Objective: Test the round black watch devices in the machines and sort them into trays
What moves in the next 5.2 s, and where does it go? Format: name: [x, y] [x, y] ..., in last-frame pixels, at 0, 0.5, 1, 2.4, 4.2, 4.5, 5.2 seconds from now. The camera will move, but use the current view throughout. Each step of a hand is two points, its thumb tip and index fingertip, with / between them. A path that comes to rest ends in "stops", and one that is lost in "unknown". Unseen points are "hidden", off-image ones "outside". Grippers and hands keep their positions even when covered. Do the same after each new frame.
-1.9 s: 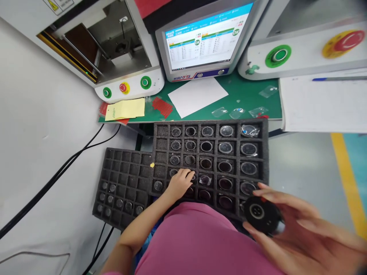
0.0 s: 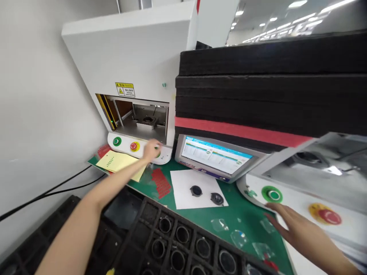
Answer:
round black watch: [217, 199] [217, 199] [217, 199] [219, 197] hidden hidden [316, 153]
round black watch: [196, 191] [196, 191] [196, 191] [144, 121] hidden hidden [151, 115]
round black watch: [148, 119] [151, 134] [154, 149] [172, 188] stops
right hand: [266, 211]/[264, 208] [325, 138]/[321, 145] unknown

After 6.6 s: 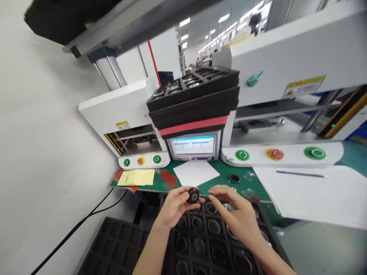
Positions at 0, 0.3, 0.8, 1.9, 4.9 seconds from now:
round black watch: [193, 196] [211, 230] [219, 253] [211, 245] [218, 230]
left hand: [192, 191]/[197, 190] [205, 227]/[221, 225] [220, 260]/[230, 245] [210, 247]/[223, 242] [204, 219]/[223, 219]
right hand: [209, 195]/[208, 195] [221, 235]/[225, 240] [232, 256]/outside [229, 249]/[226, 255] outside

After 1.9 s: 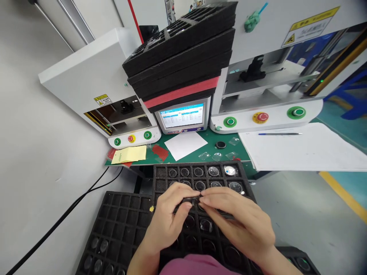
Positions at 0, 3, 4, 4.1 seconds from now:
round black watch: [194, 200] [200, 187] [200, 195] [185, 194]
left hand: [190, 202]/[202, 196] [186, 180]/[204, 178] [195, 191]/[198, 191] [183, 189]/[186, 189]
right hand: [206, 201]/[203, 206] [221, 220]/[210, 224] [208, 166]/[216, 153] [219, 164]/[230, 154]

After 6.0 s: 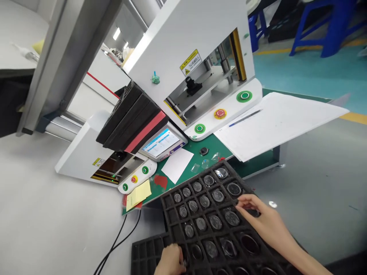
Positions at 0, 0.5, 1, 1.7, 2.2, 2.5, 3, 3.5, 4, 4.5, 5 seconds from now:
round black watch: [204, 151] [203, 157] [202, 164] [178, 225] [178, 230] [180, 231] [180, 232] [180, 229] [182, 227] [154, 209] [160, 218]
left hand: [182, 267]/[183, 258] [210, 150]/[206, 145] [199, 158]/[206, 164] [173, 229]/[178, 222] [175, 236]/[174, 226] [177, 238]/[177, 228] [178, 238]/[175, 228] [177, 236]/[177, 227] [180, 233]/[178, 222] [151, 211]/[153, 208] [154, 216]/[160, 213]

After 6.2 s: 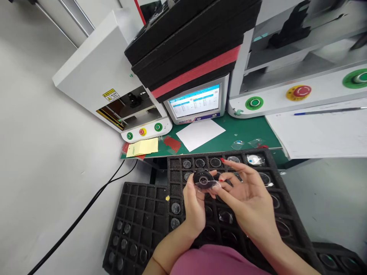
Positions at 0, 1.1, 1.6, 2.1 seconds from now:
round black watch: [203, 180] [177, 191] stops
left hand: [191, 179]/[209, 175] [175, 193]/[178, 190] [179, 199]/[181, 194] [178, 197]/[178, 190]
right hand: [214, 184]/[228, 165] [248, 191]/[271, 186] [241, 192]/[272, 191] [242, 194]/[267, 191]

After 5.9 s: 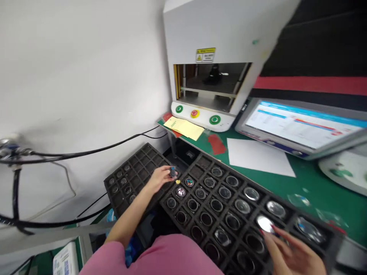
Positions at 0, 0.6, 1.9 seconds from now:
round black watch: [173, 172] [260, 221] [174, 175]
left hand: [171, 168]/[173, 169] [255, 214]/[256, 212] [176, 179]/[174, 175]

